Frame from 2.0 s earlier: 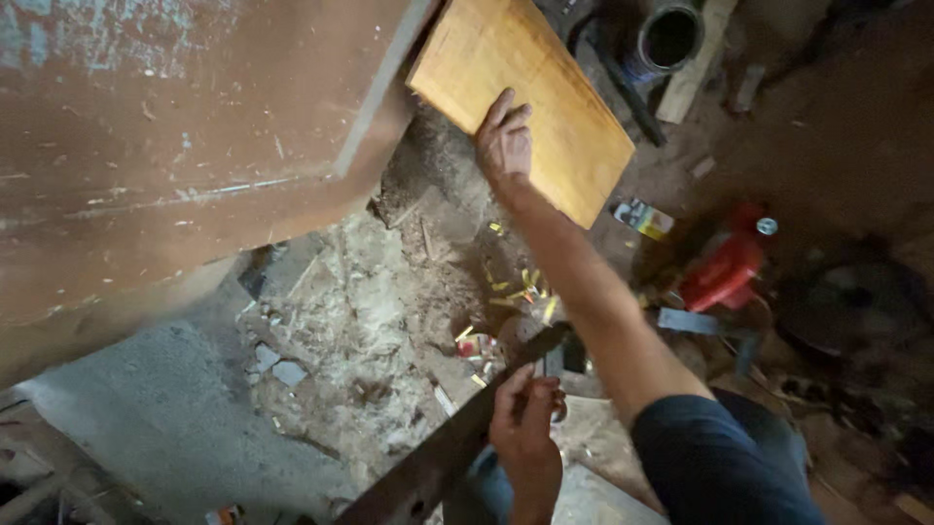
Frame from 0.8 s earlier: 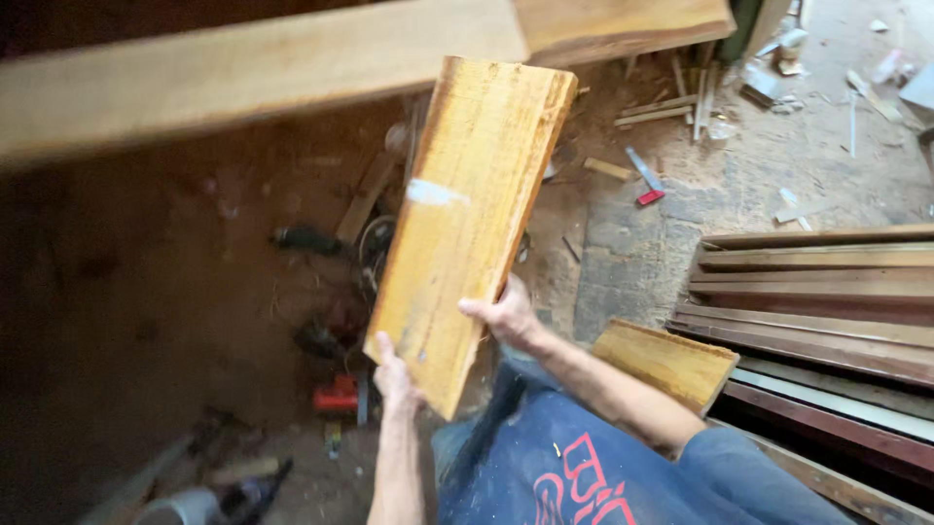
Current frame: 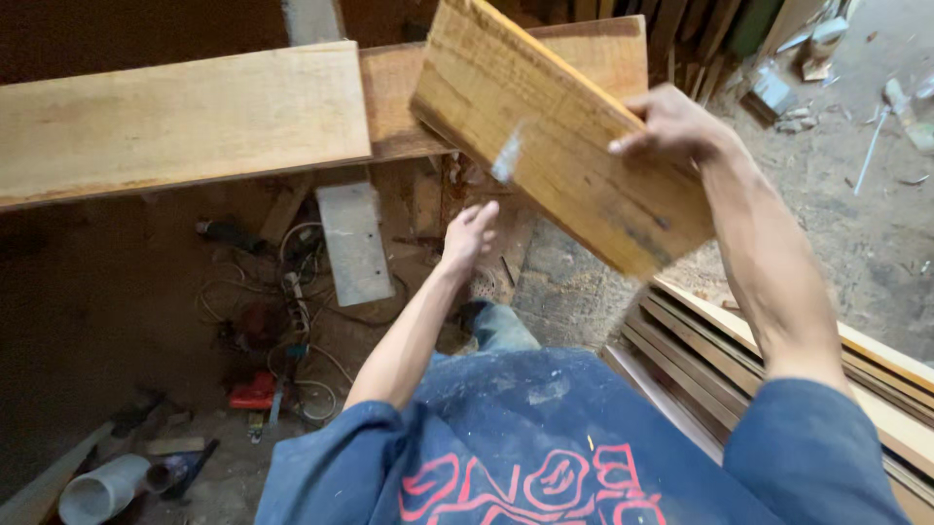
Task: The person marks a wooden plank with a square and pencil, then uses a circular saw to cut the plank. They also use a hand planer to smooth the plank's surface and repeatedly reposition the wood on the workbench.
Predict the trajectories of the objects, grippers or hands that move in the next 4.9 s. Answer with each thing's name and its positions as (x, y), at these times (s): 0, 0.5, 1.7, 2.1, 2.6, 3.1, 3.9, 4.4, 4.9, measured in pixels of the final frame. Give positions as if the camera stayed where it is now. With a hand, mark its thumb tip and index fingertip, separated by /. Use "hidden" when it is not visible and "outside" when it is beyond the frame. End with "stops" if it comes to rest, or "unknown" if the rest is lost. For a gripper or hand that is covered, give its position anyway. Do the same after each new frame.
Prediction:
short yellow wooden plank with a white paint mark: (562, 139) hidden (503, 76) (520, 79) (530, 85) (514, 92) (510, 81) (513, 81) (522, 64)
left hand: (493, 207)/(488, 210) (481, 241)/(480, 237) (399, 150)/(347, 166) (410, 150)/(356, 167) (427, 152)/(398, 164) (427, 138)/(427, 153) (424, 148)/(421, 167) (442, 149)/(443, 159) (434, 129)/(430, 136)

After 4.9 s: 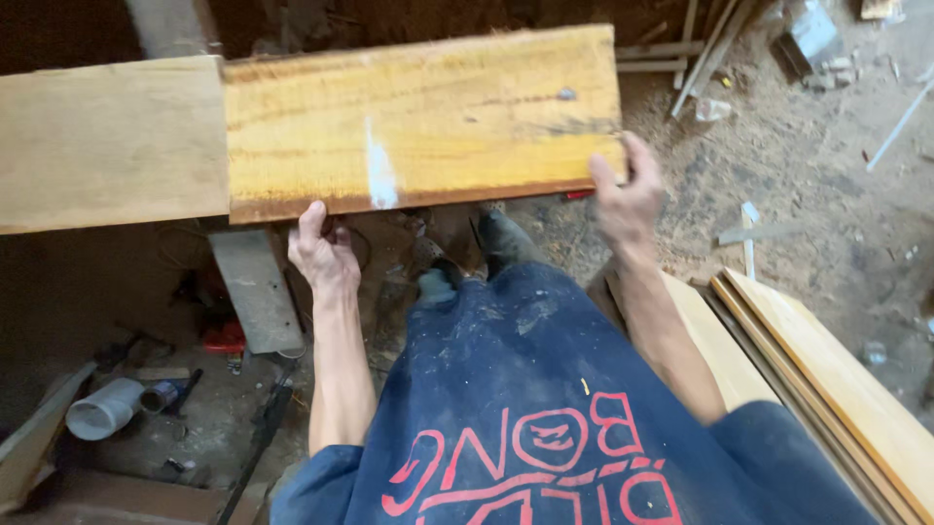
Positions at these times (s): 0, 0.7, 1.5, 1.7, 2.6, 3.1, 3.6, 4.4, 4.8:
short yellow wooden plank with a white paint mark: (423, 124) (450, 85) (431, 90) (441, 108) (465, 110) (429, 123) (444, 119) (426, 116) (415, 113)
left hand: (315, 204)/(314, 205) (305, 180)/(305, 191) (302, 138)/(242, 112) (330, 187)/(295, 176) (311, 122)/(270, 93) (370, 115)/(306, 22) (389, 118)/(327, 47) (319, 195)/(312, 201) (308, 201)/(304, 201)
right hand: (596, 163)/(624, 137) (640, 32)/(646, 60) (617, 135)/(622, 112) (613, 130)/(623, 108) (601, 124)/(620, 107) (596, 151)/(604, 134) (598, 158)/(604, 138) (592, 152)/(597, 133) (600, 158)/(601, 136)

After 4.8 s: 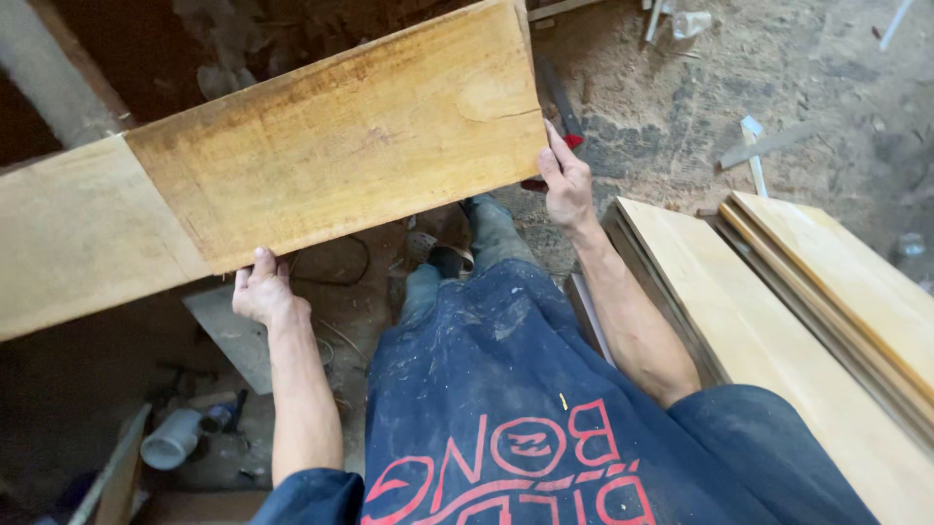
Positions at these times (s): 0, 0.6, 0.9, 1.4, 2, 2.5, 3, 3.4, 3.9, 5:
red electric hand planer: (253, 359) (253, 359) (253, 359) (253, 359) (253, 359) (253, 359) (253, 359) (253, 359) (245, 357) (194, 477)
metal try square with a blue handle: (271, 353) (271, 353) (271, 353) (271, 353) (271, 353) (271, 353) (271, 353) (269, 353) hidden (242, 415)
left hand: (266, 248)/(263, 248) (303, 350)/(303, 342) (369, 433)/(369, 425) (379, 454)/(381, 448) (260, 440)/(269, 432) (262, 445)/(264, 448) (262, 405)/(275, 390) (290, 392)/(297, 380) (318, 411)/(323, 400) (247, 455)/(257, 445)
right hand: (545, 147)/(544, 119) (514, 226)/(514, 222) (450, 283)/(453, 278) (327, 415)/(330, 401) (259, 385)/(266, 380) (281, 385)/(289, 376) (286, 365)/(288, 363) (277, 347)/(280, 348) (254, 370)/(249, 357) (191, 504)/(210, 487)

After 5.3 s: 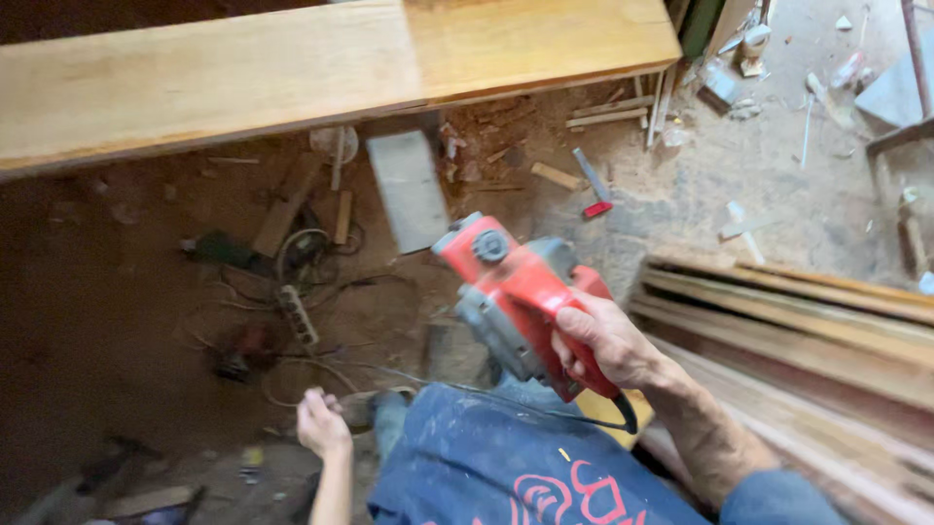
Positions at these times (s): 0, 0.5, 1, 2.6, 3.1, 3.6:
short yellow wooden plank with a white paint mark: (540, 36) (540, 36) (532, 42) hidden hidden (499, 31)
red electric hand planer: (525, 306) (839, 198) (823, 56) outside outside outside
left hand: (311, 392)/(325, 392) (535, 142)/(533, 159) outside unknown
right hand: (564, 313)/(545, 327) (897, 182)/(842, 201) (845, 63)/(846, 77) outside outside outside

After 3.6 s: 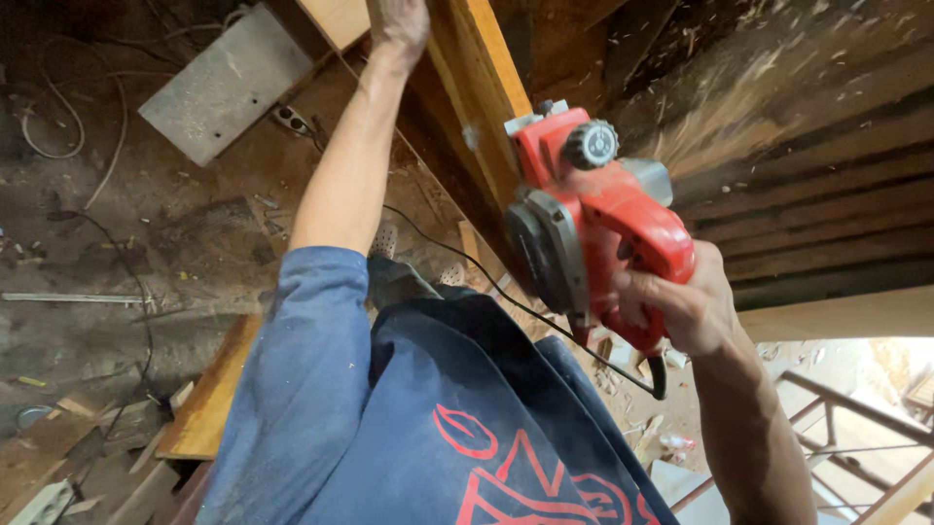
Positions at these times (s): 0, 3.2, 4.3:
short yellow wooden plank with a white paint mark: (489, 109) (488, 116) (524, 179)
red electric hand planer: (598, 226) (617, 287) outside
right hand: (625, 277)/(622, 268) (633, 332)/(639, 339) outside

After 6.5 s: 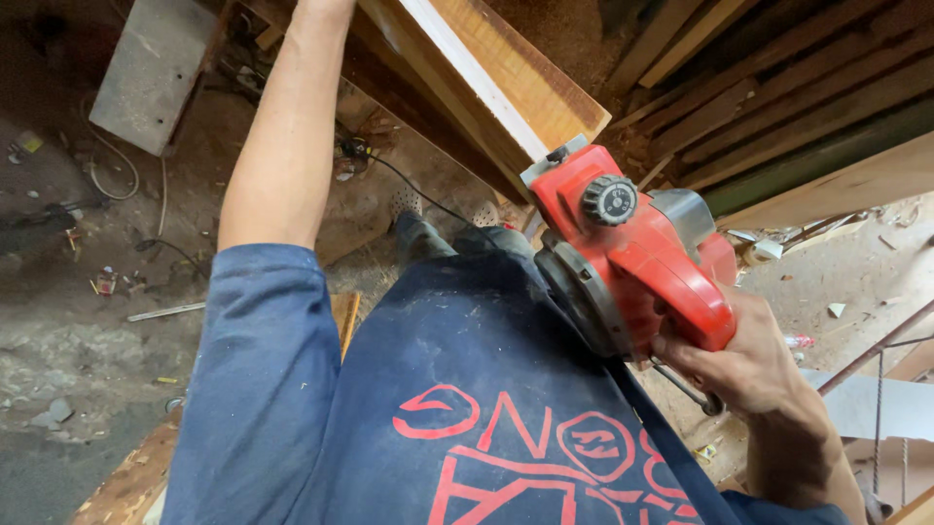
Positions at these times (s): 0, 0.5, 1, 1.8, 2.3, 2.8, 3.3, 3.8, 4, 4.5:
short yellow wooden plank with a white paint mark: hidden hidden hidden (380, 27) (382, 14) outside (535, 48) (440, 79) (390, 92) (227, 124)
red electric hand planer: (630, 255) (617, 221) (555, 144) outside outside (674, 87) (716, 268) (684, 254) (631, 240) (225, 244)
right hand: (664, 347)/(663, 329) (652, 316)/(648, 297) (594, 222)/(590, 211) outside outside (689, 153)/(698, 130) (729, 277)/(729, 270) (690, 274)/(691, 244) (639, 280)/(645, 258) (254, 296)/(247, 259)

